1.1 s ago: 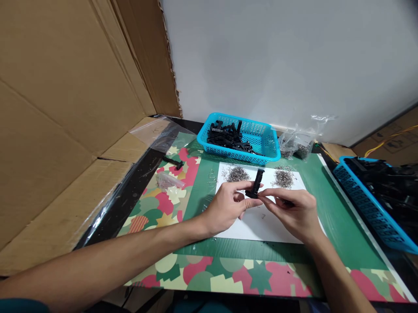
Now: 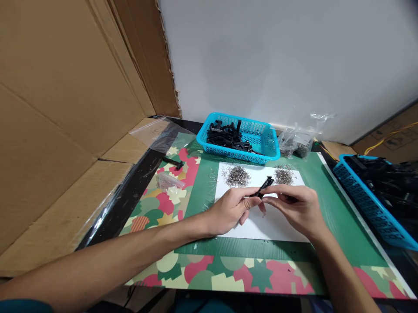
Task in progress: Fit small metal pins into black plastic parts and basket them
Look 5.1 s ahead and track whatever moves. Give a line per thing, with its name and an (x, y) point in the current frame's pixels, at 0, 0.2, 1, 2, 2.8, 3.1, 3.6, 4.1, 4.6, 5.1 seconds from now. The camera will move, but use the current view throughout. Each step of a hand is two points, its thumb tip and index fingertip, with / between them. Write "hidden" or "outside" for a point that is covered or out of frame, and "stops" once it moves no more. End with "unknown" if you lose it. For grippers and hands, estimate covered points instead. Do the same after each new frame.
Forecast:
black plastic part: (264, 187) (264, 192) (261, 203) (258, 203) (245, 183) (245, 180) (256, 187) (259, 195) (261, 198) (261, 198)
left hand: (264, 198)/(273, 200) (265, 200)/(270, 193) (253, 205)/(254, 202) (256, 204)/(252, 207) (250, 187)/(248, 182) (250, 186)/(254, 180) (255, 194)/(259, 186) (258, 203)/(265, 196) (260, 208)/(265, 200) (260, 208)/(266, 200)
right hand: (264, 196)/(262, 196) (267, 197)/(264, 199) (295, 178)/(265, 185) (263, 178)/(262, 204) (257, 201)/(265, 202) (257, 203)/(260, 206) (270, 179)/(270, 185) (262, 186)/(267, 194) (261, 187)/(270, 195) (259, 188)/(270, 197)

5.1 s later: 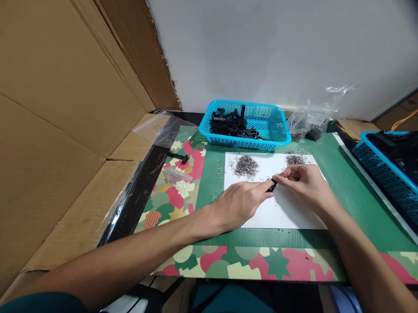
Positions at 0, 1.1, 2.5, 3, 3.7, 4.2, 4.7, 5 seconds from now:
black plastic part: (271, 186) (276, 192) (351, 155) hidden hidden hidden hidden hidden
black plastic part: hidden hidden hidden hidden hidden hidden (249, 106) (254, 123)
left hand: (271, 196)/(277, 187) (273, 205)/(277, 196) (327, 163)/(350, 159) outside (304, 86)/(305, 87) (253, 129)/(253, 123) (254, 112)/(256, 110) (267, 108)/(268, 115)
right hand: (269, 175)/(281, 184) (297, 152)/(287, 184) unknown

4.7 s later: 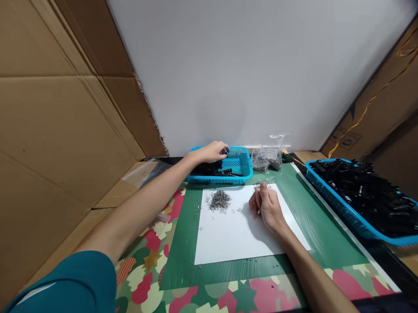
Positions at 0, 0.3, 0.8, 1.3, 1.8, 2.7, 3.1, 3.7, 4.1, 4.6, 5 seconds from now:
black plastic part: (223, 152) (219, 169) (209, 213) (209, 230) (218, 227) (217, 222) (223, 213) (223, 214) (223, 215) (222, 208) (214, 195)
left hand: (227, 156)/(229, 154) (224, 160)/(230, 162) (218, 200)/(222, 211) (225, 214)/(222, 223) (223, 203)/(224, 217) (223, 205)/(224, 211) (229, 217)/(228, 210) (231, 220)/(226, 213) (231, 220)/(226, 215) (225, 210)/(221, 208) (220, 205)/(217, 207)
right hand: (261, 182)/(259, 208) (242, 198)/(242, 205) (242, 210)/(244, 214) (234, 204)/(240, 205) (228, 202)/(232, 205) (223, 205)/(225, 208) (226, 207)/(231, 209) (230, 219)/(232, 222) (228, 217)/(233, 221) (228, 211)/(233, 212) (227, 204)/(230, 207)

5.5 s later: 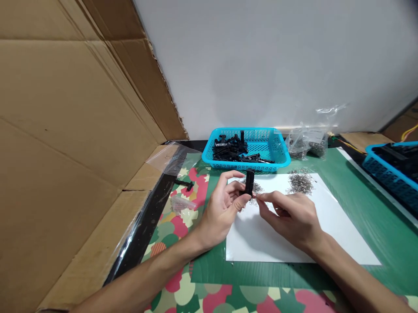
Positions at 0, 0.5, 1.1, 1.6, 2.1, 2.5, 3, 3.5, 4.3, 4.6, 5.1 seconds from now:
black plastic part: (249, 183) (252, 187) (254, 189) (251, 186) (253, 185) (256, 185) (255, 184) (256, 185) (262, 191) (253, 189) (268, 208)
left hand: (252, 194)/(244, 180) (256, 199)/(252, 187) (257, 200)/(251, 188) (257, 199)/(250, 187) (257, 198)/(251, 187) (255, 196)/(250, 187) (255, 195)/(249, 187) (255, 193)/(252, 189) (245, 184)/(253, 194) (251, 193)/(251, 184) (257, 210)/(261, 206)
right hand: (262, 198)/(260, 202) (261, 201)/(257, 204) (265, 198)/(255, 197) (270, 197)/(255, 197) (266, 198)/(256, 198) (267, 199)/(259, 207) (267, 200)/(258, 207) (264, 198)/(255, 203) (268, 196)/(256, 200) (264, 191)/(259, 195) (290, 177)/(268, 190)

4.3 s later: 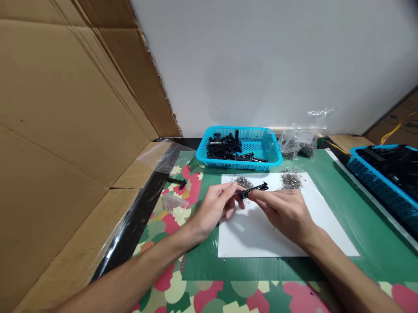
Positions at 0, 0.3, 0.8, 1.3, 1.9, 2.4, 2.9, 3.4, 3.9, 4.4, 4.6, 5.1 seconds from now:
black plastic part: (253, 190) (244, 188) (259, 207) (257, 215) (252, 215) (252, 197) (245, 192) (246, 190) (247, 191) (241, 184) (237, 184) (242, 183)
thin metal tool: hidden hidden (282, 193) hidden hidden (293, 218) hidden hidden hidden hidden hidden hidden
left hand: (237, 182)/(244, 192) (242, 192)/(243, 183) (248, 208)/(252, 204) (254, 218)/(258, 215) (253, 217)/(258, 218) (249, 203)/(245, 198) (247, 203)/(245, 197) (247, 206)/(255, 203) (245, 209)/(254, 209) (243, 200)/(247, 200) (242, 197)/(245, 197) (246, 202)/(249, 201)
right hand: (258, 195)/(247, 198) (255, 190)/(250, 194) (280, 176)/(259, 189) (255, 177)/(262, 210) (251, 183)/(259, 215) (275, 186)/(291, 219) (271, 226)/(273, 228) (269, 225)/(266, 225) (260, 221)/(263, 224) (244, 195)/(247, 198) (244, 194)/(243, 197) (251, 189)/(249, 195)

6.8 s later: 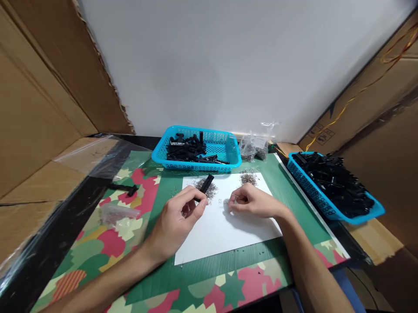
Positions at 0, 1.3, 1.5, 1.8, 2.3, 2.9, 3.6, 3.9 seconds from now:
black plastic part: (204, 187) (209, 193) (208, 195) (209, 194) (214, 207) (218, 214) stops
left hand: (207, 200)/(206, 209) (208, 202)/(215, 210) (208, 202)/(215, 210) (209, 204)/(216, 209) (215, 214)/(221, 197) (220, 218)/(225, 222) (225, 230)/(229, 223) (225, 229)/(228, 222)
right hand: (231, 210)/(232, 214) (239, 193)/(240, 197) (239, 193)/(241, 198) (232, 189)/(237, 194) (226, 195)/(231, 202) (226, 205)/(230, 210) (225, 208)/(230, 211) (225, 208)/(229, 211)

